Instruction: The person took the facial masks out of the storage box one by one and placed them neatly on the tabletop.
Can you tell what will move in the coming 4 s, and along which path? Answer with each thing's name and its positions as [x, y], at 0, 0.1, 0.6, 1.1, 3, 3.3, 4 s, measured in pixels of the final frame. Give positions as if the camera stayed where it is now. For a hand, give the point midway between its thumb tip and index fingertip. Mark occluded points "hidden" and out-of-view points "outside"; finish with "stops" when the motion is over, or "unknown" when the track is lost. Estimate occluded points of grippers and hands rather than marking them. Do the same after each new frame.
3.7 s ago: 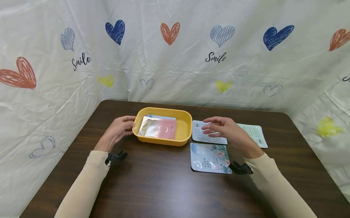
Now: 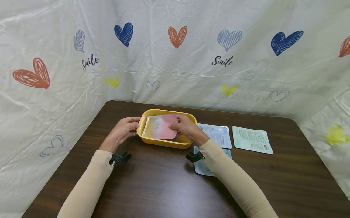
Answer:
pink and silver facial mask packet: [162, 127] [162, 127] [167, 124] [180, 125] [254, 155] [262, 161] hidden
right hand: [173, 124] [174, 123] [181, 120] [196, 122] [270, 153] [278, 159] unknown

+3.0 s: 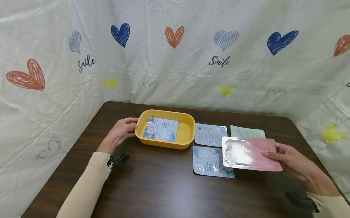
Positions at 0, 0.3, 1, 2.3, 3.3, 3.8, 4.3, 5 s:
pink and silver facial mask packet: [252, 154] [259, 160] hidden [269, 174] stops
right hand: [267, 151] [275, 157] unknown

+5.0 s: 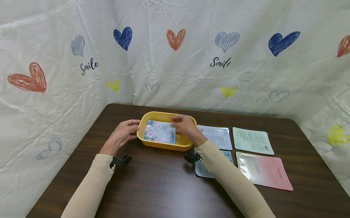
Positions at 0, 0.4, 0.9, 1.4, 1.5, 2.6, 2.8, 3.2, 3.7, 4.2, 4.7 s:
blue floral facial mask packet: [160, 132] [160, 132] [159, 131] [162, 127] [164, 128] [191, 138] [197, 143] [210, 154] [220, 168] [224, 189] [221, 202]
right hand: [176, 122] [178, 122] [172, 129] [177, 123] [180, 123] [210, 134] [217, 139] [231, 148] [241, 164] [244, 182] [241, 194]

